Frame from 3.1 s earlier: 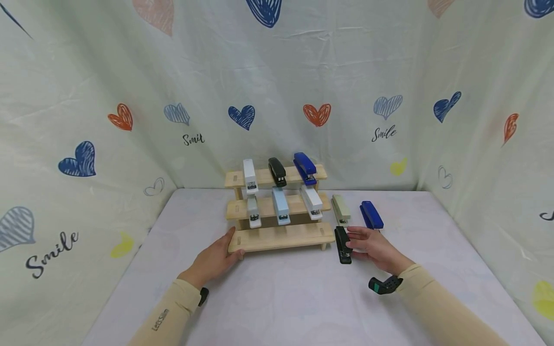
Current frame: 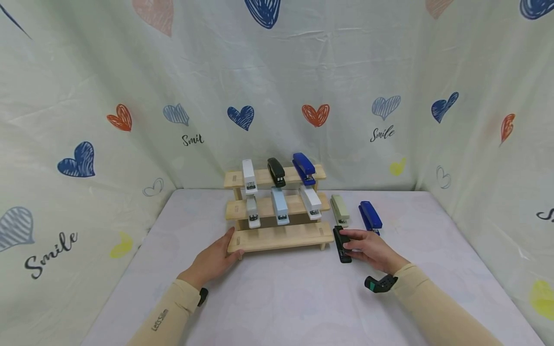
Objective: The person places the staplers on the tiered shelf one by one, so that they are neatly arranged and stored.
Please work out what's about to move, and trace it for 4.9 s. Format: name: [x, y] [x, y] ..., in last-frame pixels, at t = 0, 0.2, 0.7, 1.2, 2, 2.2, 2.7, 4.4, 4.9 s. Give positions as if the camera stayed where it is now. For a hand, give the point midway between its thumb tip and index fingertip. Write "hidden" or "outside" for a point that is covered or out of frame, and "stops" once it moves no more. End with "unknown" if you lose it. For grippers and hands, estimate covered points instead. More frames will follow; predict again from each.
black stapler: [342, 244] [342, 244] [344, 245] [348, 239] [298, 246] [281, 247] [260, 247] [255, 244] [255, 244]
right hand: [340, 241] [340, 241] [343, 240] [348, 235] [296, 242] [277, 244] [252, 242] [248, 238] [248, 237]

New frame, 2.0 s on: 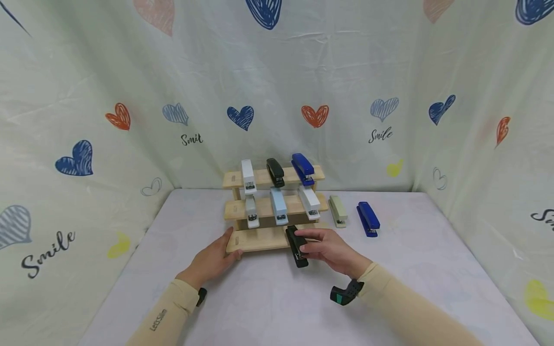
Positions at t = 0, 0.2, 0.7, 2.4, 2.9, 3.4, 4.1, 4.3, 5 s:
black stapler: [297, 246] [280, 247] [259, 247] [254, 244] stops
right hand: [295, 242] [277, 244] [251, 242] [247, 237] [247, 237] [266, 251] [373, 215] [380, 216] [371, 216]

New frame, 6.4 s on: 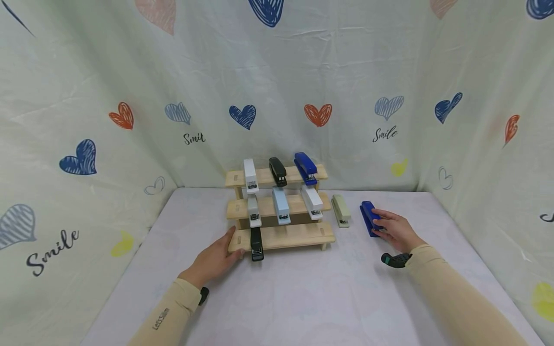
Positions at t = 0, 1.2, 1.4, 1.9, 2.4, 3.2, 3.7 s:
dark blue stapler: [370, 218] [370, 224] [364, 229] [342, 245] [315, 246] [290, 241] [286, 241]
right hand: [373, 217] [375, 223] [369, 229] [345, 245] [316, 245] [288, 238] [283, 237]

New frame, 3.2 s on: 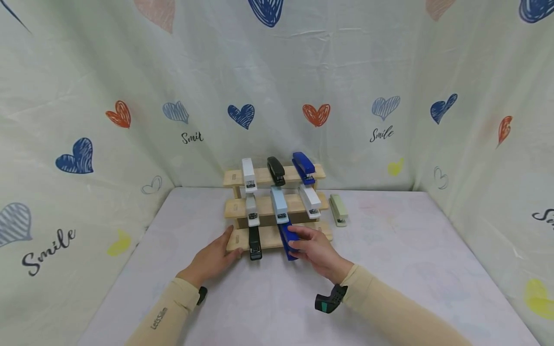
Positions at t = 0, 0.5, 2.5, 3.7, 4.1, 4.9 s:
right hand: [286, 237] [281, 236] [285, 234] [357, 223] [359, 214] [346, 207]

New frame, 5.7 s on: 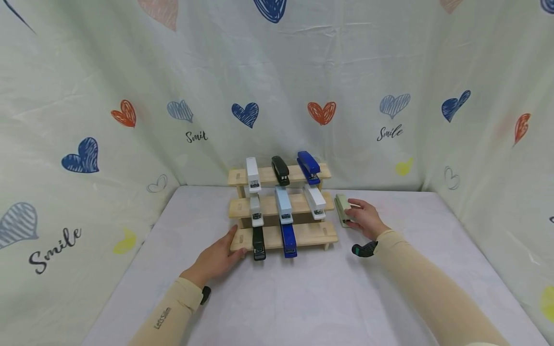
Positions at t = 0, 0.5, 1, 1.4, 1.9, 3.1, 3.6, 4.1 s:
pale green stapler: [344, 210] [343, 210] [343, 210] [343, 210] [348, 215] [338, 237] [331, 240] [323, 239]
right hand: [346, 206] [345, 208] [344, 208] [345, 208] [351, 212] [345, 236] [335, 239] [326, 236]

